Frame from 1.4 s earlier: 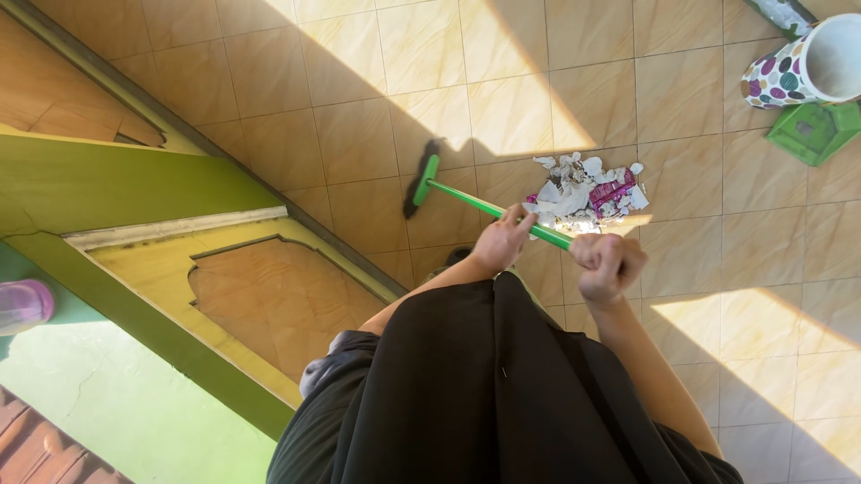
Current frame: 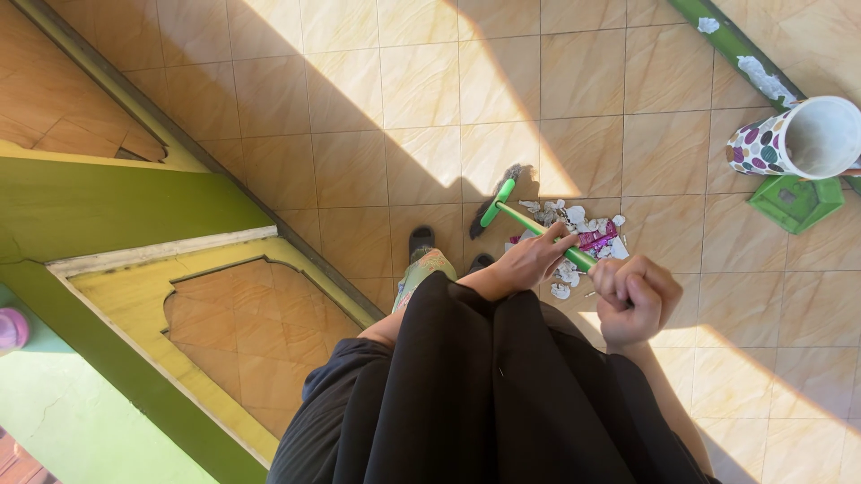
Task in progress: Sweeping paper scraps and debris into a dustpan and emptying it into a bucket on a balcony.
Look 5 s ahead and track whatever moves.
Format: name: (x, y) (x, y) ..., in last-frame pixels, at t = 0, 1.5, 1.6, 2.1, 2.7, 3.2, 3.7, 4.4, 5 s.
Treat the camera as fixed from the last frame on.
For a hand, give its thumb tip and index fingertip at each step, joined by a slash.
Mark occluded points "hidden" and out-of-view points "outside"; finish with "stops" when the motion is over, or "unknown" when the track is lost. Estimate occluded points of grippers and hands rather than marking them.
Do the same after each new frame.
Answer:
green broom: (527, 223) (360, 19) (375, 34) (487, 92) (513, 48) (636, 74) (658, 54) (816, 5) (820, 77)
left hand: (566, 261)/(579, 242) (408, 90)/(424, 75) (415, 101)/(434, 87) (521, 157)/(536, 140) (517, 131)/(542, 118) (617, 152)/(640, 142) (617, 142)/(640, 141) (719, 88)/(749, 92) (719, 133)/(745, 153)
right hand: (640, 275)/(636, 299) (434, 59)/(422, 76) (452, 66)/(437, 83) (555, 107)/(535, 114) (601, 110)/(579, 116) (734, 125)/(711, 122) (728, 146)/(703, 143) (847, 63)/(835, 46) outside

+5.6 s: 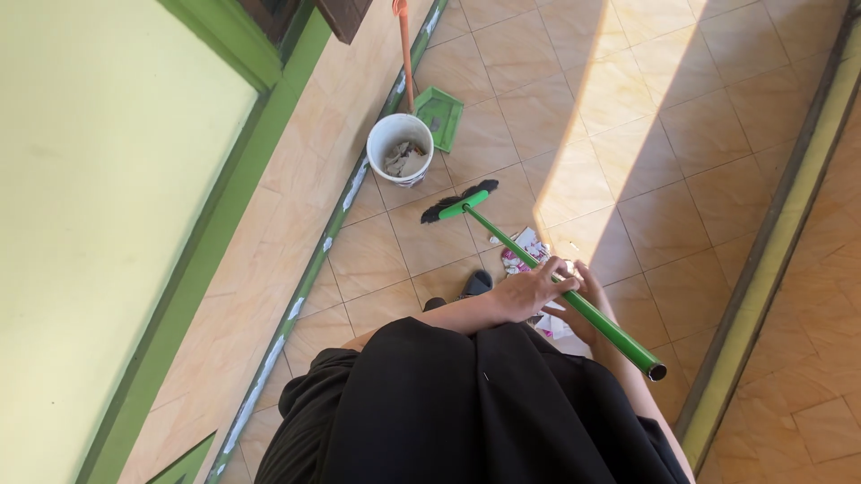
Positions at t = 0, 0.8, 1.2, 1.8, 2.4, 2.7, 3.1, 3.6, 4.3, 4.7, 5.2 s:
green broom: (531, 262) (537, 227) (526, 146) (526, 268) (558, 300) (554, 316) (574, 323) (534, 307) (513, 257) (511, 242) (481, 217)
green dustpan with orange handle: (435, 117) (435, 117) (442, 106) (471, 125) (506, 216) (505, 219) (501, 209) (501, 215) (490, 204) stops
magenta wrapper: (515, 251) (515, 251) (515, 251) (515, 251) (515, 251) (515, 251) (515, 251) (496, 222) (483, 216) stops
left hand: (550, 291)/(571, 284) (432, 35)/(417, 7) (417, 3)/outside (497, 50)/(494, 55) (519, 128)/(518, 126) (540, 159)/(539, 156) (530, 157)/(528, 155) (538, 169)/(536, 168) (517, 140)/(514, 142) (459, 109)/(458, 114) (475, 119)/(471, 111)
right hand: (581, 265)/(552, 265) (539, 251)/(541, 251) (524, 168)/(520, 170) (509, 284)/(520, 290) (529, 319)/(547, 323) (525, 347)/(542, 340) (548, 349)/(564, 347) (510, 350)/(525, 342) (483, 302)/(499, 295) (466, 322)/(488, 306) (455, 276)/(475, 275)

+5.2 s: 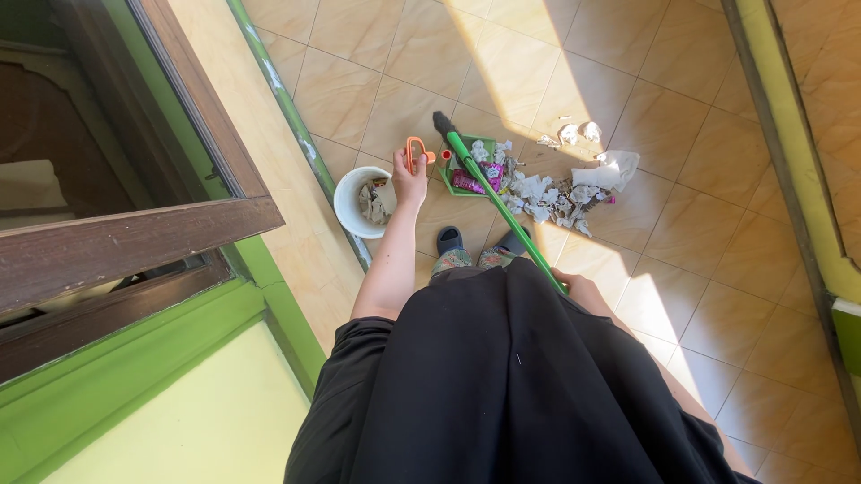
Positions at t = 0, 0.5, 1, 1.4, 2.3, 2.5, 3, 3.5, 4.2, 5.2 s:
green broom: (511, 222) (513, 221) (518, 217) (519, 212) (594, 218) (579, 217) (547, 262) (548, 254) (548, 229) (533, 232)
green dustpan with orange handle: (470, 165) (471, 169) (471, 169) (471, 170) (472, 170) (461, 175) (449, 191) (456, 184) (458, 195) (460, 190)
magenta wrapper: (478, 177) (478, 177) (478, 177) (478, 177) (480, 179) (468, 182) (457, 196) (469, 189) (465, 191) (466, 183)
left hand: (421, 154)/(411, 149) (444, 144)/(432, 131) (449, 143)/(446, 129) (456, 147)/(450, 128) (475, 154)/(464, 168) (463, 157)/(454, 173) (467, 164)/(463, 177) (468, 176)/(461, 176) (451, 189)/(450, 202) (447, 208)/(450, 206)
right hand: (547, 291)/(554, 269) (546, 281)/(551, 266) (551, 279)/(555, 262) (554, 270)/(553, 263) (607, 273)/(613, 250) (590, 262)/(594, 240) (564, 296)/(561, 269) (565, 303)/(568, 280) (553, 265)/(557, 241) (547, 264)/(541, 238)

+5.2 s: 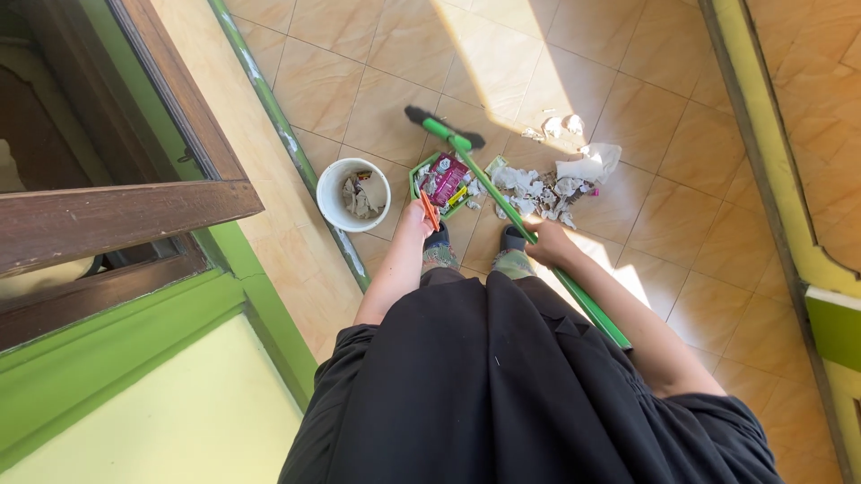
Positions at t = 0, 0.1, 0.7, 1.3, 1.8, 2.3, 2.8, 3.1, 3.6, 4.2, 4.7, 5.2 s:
green broom: (514, 218) (522, 239) (614, 240) (660, 209) (573, 239) (544, 264) (559, 284) (559, 278) (556, 266) (550, 276) (563, 286) (543, 287)
green dustpan with orange handle: (440, 186) (437, 194) (455, 199) (475, 217) (364, 289) (336, 256) (330, 264) (317, 262) (306, 270) (320, 264) (318, 259) (287, 268)
magenta wrapper: (445, 177) (441, 196) (460, 196) (485, 211) (369, 288) (345, 257) (353, 270) (350, 278) (347, 281) (339, 279) (349, 324) (357, 207)
left hand: (426, 198)/(430, 196) (428, 201)/(431, 200) (426, 240)/(428, 238) (421, 318)/(422, 314) (379, 365)/(373, 355) (438, 317)/(419, 311) (421, 335)/(423, 341) (419, 350)/(420, 356) (414, 368)/(412, 374) (411, 362)/(407, 370) (410, 365)/(405, 371) (406, 391)/(404, 396)
right hand: (529, 250)/(522, 224) (543, 269)/(533, 245) (664, 289)/(649, 254) (749, 248)/(726, 212) (655, 265)/(625, 235) (580, 284)/(558, 257) (608, 305)/(584, 270) (608, 289)/(584, 266) (597, 273)/(576, 254) (620, 280)/(597, 279) (608, 280)/(605, 285) (565, 278)/(559, 286)

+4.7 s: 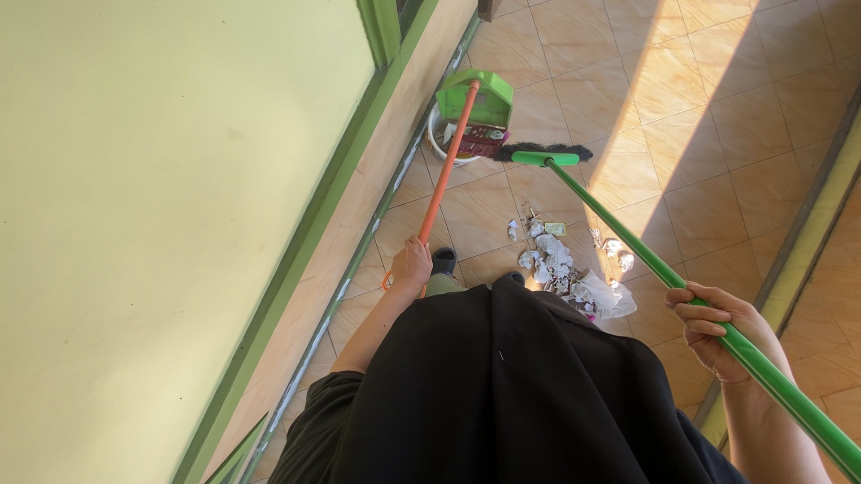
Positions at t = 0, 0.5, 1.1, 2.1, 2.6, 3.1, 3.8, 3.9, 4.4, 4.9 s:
green broom: (655, 263) (636, 254) (625, 253) (622, 300) (596, 254) (662, 333) (644, 341) (645, 349) (614, 367) (600, 275)
green dustpan with orange handle: (474, 102) (472, 73) (467, 100) (495, 185) (453, 221) (453, 229) (467, 252) (470, 251) (479, 255) (489, 246)
pile of white paper scraps: (553, 262) (553, 262) (553, 262) (553, 262) (553, 262) (553, 262) (553, 262) (553, 262) (585, 285) (625, 279)
left hand: (429, 242)/(417, 244) (421, 246)/(410, 251) (436, 255)/(427, 265) (457, 278)/(460, 291) (452, 281)/(458, 289) (450, 277)/(456, 285) (469, 280)/(471, 288) (473, 274)/(476, 282) (496, 274)/(497, 277) (497, 250)/(505, 263)
right hand: (697, 283)/(691, 284) (662, 260)/(651, 262) (650, 284)/(641, 261) (632, 317)/(625, 309) (607, 272)/(600, 261) (672, 355)/(666, 342) (649, 361)/(649, 350) (646, 373)/(647, 360) (614, 387)/(614, 375) (603, 318)/(607, 301)

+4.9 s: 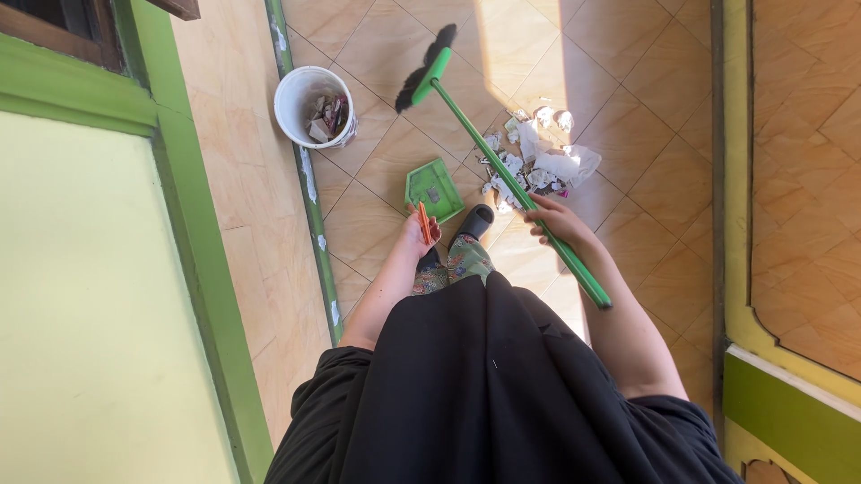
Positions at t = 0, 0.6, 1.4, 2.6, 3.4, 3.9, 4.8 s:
green broom: (504, 175) (581, 235) (528, 196) (556, 191) (467, 179) (565, 162) (584, 95)
green dustpan with orange handle: (432, 191) (433, 190) (393, 196) (346, 179) stops
pile of white paper scraps: (529, 164) (524, 179) (516, 174) (516, 174) (516, 174) (528, 152) (541, 134)
left hand: (415, 205)/(429, 213) (439, 218)/(419, 202) (315, 204)/(305, 198) (453, 228)/(446, 206) (488, 207)/(487, 192) (573, 193)/(570, 178) (582, 133)/(578, 123)
right hand: (527, 216)/(528, 194) (597, 261)/(594, 253) (562, 219)/(555, 213) (585, 206)/(580, 216) (606, 246)/(573, 271) (731, 201)/(704, 223) (704, 45)/(696, 93)

